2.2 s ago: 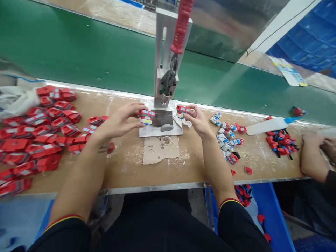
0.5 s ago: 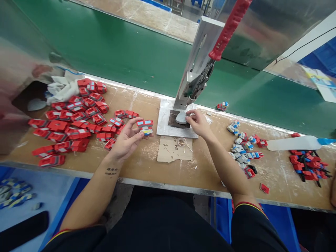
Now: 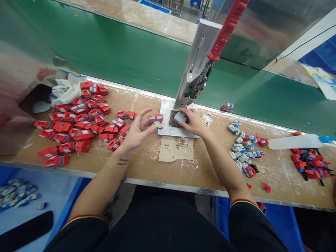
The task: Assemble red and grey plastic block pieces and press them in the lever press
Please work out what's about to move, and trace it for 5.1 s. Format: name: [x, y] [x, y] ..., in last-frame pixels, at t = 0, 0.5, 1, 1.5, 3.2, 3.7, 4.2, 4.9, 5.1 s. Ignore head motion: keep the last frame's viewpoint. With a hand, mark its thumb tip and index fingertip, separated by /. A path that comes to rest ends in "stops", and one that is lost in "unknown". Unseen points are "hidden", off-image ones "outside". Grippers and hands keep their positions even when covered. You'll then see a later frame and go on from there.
assembled red and grey block: [156, 120] [180, 108] [183, 110] stops
red-handled press lever: [228, 29] [228, 29] [228, 29] [228, 29] [205, 116] [193, 115] [191, 113] stops
left hand: [157, 127]/[153, 111] [180, 117]/[179, 104] [181, 117]/[183, 105] [181, 118]/[184, 106] [181, 118]/[185, 107] unknown
right hand: [179, 123]/[177, 110] [178, 124]/[184, 103] [178, 124]/[188, 102] [179, 125]/[189, 101] [200, 113]/[194, 109] [167, 120]/[176, 126] [187, 123]/[187, 128] [189, 147]/[189, 142] [189, 144]/[187, 146]

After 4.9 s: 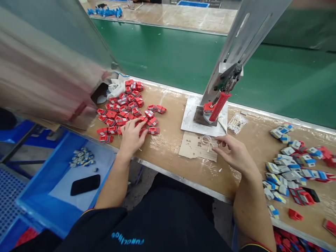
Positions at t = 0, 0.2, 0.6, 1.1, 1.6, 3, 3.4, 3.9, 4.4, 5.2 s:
red plastic shell piece: [153, 130] [155, 130] [165, 129] [187, 122] [195, 128] [194, 141] [201, 138] [200, 139] [199, 139] [197, 135]
thin glue swab stick: [214, 142] [213, 143] [204, 139] [206, 137] [229, 136] [211, 140] stops
left hand: [146, 130]/[148, 123] [152, 134]/[152, 128] [168, 135]/[162, 125] [189, 123]/[190, 115] [192, 124]/[194, 124] [204, 144]/[197, 139] [207, 148]/[203, 137] [206, 148]/[205, 137] [204, 147]/[204, 136] [200, 141]/[202, 134]
right hand: [213, 146]/[213, 141] [213, 143]/[211, 144] [206, 137]/[203, 139] [207, 137]/[205, 141] [236, 137]/[241, 140] [217, 140]/[221, 145] [219, 139]/[223, 144] [215, 138]/[220, 143] [217, 137]/[221, 143] [214, 141]/[215, 144]

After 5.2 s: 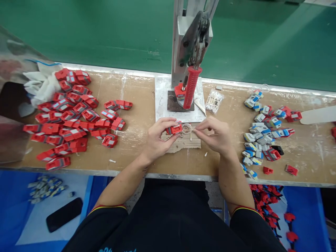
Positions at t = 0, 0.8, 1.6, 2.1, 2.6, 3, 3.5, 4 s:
red plastic shell piece: [174, 130] [176, 132] [172, 130] [166, 123] [172, 127] stops
grey block with blue and yellow marks: hidden hidden hidden [258, 107] [232, 124] [212, 126] [191, 131] [181, 131]
left hand: [179, 134]/[179, 126] [181, 135]/[182, 128] [179, 133]/[177, 126] [173, 127]/[166, 117] [178, 133]/[173, 121] [178, 133]/[175, 122] [180, 134]/[176, 122] [176, 133]/[177, 126]
right hand: [193, 130]/[195, 133] [191, 134]/[197, 136] [188, 133]/[191, 133] [255, 110]/[257, 104] [233, 133]/[236, 118] [215, 131]/[212, 119] [189, 136]/[192, 125] [179, 135]/[182, 129]

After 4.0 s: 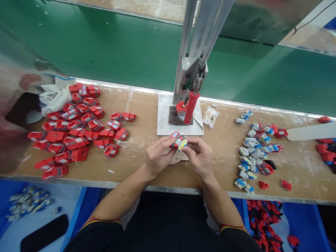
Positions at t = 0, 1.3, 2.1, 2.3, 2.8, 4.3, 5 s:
assembled red and grey block: [181, 108] [181, 108] [181, 108] [181, 108] [181, 108] [225, 90] [248, 96]
red plastic shell piece: [175, 139] [190, 156] [195, 164] [196, 161] [151, 129] [162, 101] [181, 104]
grey block with blue and yellow marks: [182, 143] [193, 165] [198, 173] [198, 167] [154, 133] [161, 110] hidden
left hand: [176, 144]/[178, 138] [193, 172]/[188, 149] [198, 177]/[196, 162] [198, 173]/[196, 157] [152, 137]/[150, 124] [162, 115]/[160, 98] [181, 113]/[177, 99]
right hand: [180, 147]/[182, 142] [208, 147]/[188, 150] [203, 149]/[198, 160] [205, 143]/[198, 154] [218, 142]/[214, 133] [218, 93]/[219, 82] [240, 6]/outside

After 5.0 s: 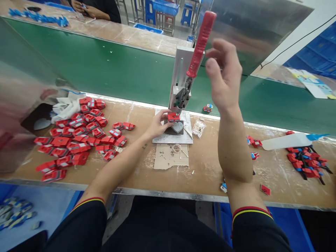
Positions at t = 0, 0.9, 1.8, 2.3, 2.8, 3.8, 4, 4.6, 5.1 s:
red-handled press lever: [201, 45] [186, 126] [187, 125] [179, 121] stops
red plastic shell piece: [128, 126] [128, 126] [128, 126] [128, 126] [128, 126] [160, 137] [163, 142] [168, 150] [163, 150]
right hand: [204, 66]/[207, 49] [185, 127]/[176, 125] [186, 131]/[180, 122] [153, 124]/[159, 127] [166, 130]/[171, 136] [177, 148]/[176, 150] [177, 147]/[178, 149] [182, 147]/[189, 151] [181, 147]/[187, 150]

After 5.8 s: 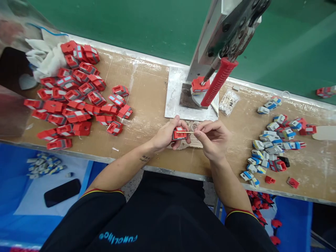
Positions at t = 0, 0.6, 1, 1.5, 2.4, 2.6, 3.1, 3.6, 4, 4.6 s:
thin glue swab stick: [188, 132] [209, 131] [198, 127] [189, 140] [191, 139] [206, 132] [211, 127] hidden hidden hidden
red plastic shell piece: [180, 134] [178, 133] [177, 131] [180, 135] [178, 134] [178, 135] [169, 124] [165, 117] [167, 116] [171, 131]
white pointed stick: [215, 109] [215, 109] [215, 109] [215, 109] [215, 109] [215, 109] [215, 109] [215, 109] [215, 109] [223, 124]
left hand: [185, 111]/[187, 133] [184, 112]/[184, 132] [182, 111]/[183, 130] [185, 115]/[185, 135] [184, 116]/[183, 134] [183, 116]/[183, 132] [171, 107]/[175, 118] [162, 105]/[170, 111] [162, 108]/[170, 107] [171, 115]/[179, 124]
right hand: [193, 131]/[201, 135] [211, 130]/[218, 137] [198, 126]/[202, 132] [194, 139]/[202, 144] [196, 138]/[204, 145] [210, 133]/[218, 138] [211, 128]/[215, 132] [285, 118]/[274, 122] [225, 111]/[220, 110] [224, 127]/[217, 130]

